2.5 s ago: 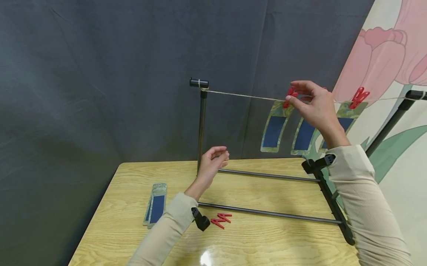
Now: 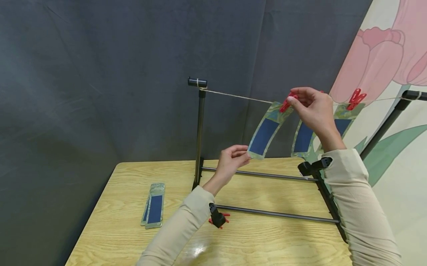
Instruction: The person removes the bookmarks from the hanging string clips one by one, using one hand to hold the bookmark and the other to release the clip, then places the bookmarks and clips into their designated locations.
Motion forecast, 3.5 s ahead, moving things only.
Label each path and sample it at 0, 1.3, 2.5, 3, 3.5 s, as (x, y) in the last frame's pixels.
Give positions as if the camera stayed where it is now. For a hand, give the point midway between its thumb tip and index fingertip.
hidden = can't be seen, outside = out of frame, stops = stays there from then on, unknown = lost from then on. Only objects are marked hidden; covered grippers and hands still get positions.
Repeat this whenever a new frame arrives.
red plastic clothespin: (288, 103) (287, 103) (287, 100) (289, 97) (292, 94)
right hand: (294, 95) (293, 95) (295, 91) (298, 90) (302, 86)

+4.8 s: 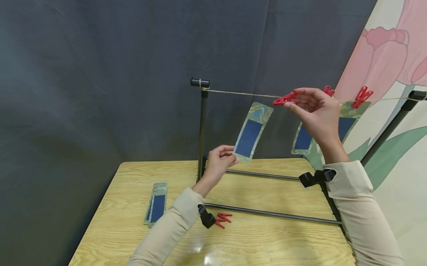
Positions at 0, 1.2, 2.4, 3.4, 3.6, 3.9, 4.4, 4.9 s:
blue bookmark with green patterned border: (252, 133) (241, 135) (232, 140) (226, 144) (225, 145) (222, 146) (219, 148) (214, 150)
red plastic clothespin: (284, 100) (280, 114) (274, 126) (269, 133) (266, 135) (263, 139) (262, 145) (258, 150)
left hand: (241, 153) (232, 155) (224, 160) (218, 163) (217, 164) (214, 165) (211, 168) (207, 169)
right hand: (296, 98) (293, 114) (287, 125) (282, 134) (281, 136) (277, 141) (275, 147) (271, 152)

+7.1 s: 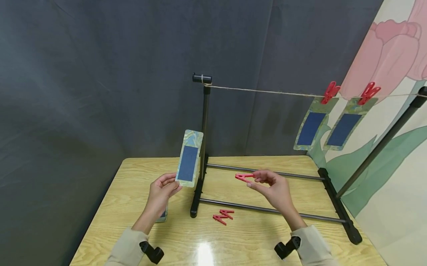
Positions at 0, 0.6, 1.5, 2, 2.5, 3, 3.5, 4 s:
blue bookmark with green patterned border: (189, 159) (179, 164) (170, 175) (164, 182) (161, 186) (161, 190) (161, 194) (159, 197)
red plastic clothespin: (244, 177) (239, 187) (236, 198) (235, 203) (231, 208) (230, 211) stops
left hand: (183, 179) (173, 185) (167, 195) (162, 202) (160, 206) (160, 209) (159, 212) (157, 215)
right hand: (256, 180) (250, 189) (247, 200) (245, 205) (242, 210) (240, 212) stops

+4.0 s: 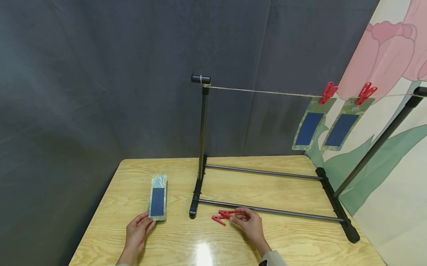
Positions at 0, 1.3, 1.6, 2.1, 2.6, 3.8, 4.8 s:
left hand: (156, 216) (157, 220) (157, 219) (158, 220) (154, 216) (172, 196) (187, 185)
right hand: (238, 214) (235, 216) (235, 216) (235, 217) (239, 212) (241, 200) (245, 187)

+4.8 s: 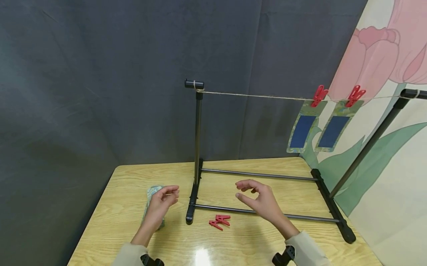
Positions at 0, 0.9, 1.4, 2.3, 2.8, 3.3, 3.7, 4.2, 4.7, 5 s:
left hand: (183, 190) (195, 179) (205, 176) (218, 171) (228, 166) (235, 162) (244, 157) (253, 155) (263, 153) (267, 152)
right hand: (241, 191) (252, 172) (258, 164) (275, 146) (284, 135) (294, 122) (301, 113) (308, 103) (313, 94) (317, 90)

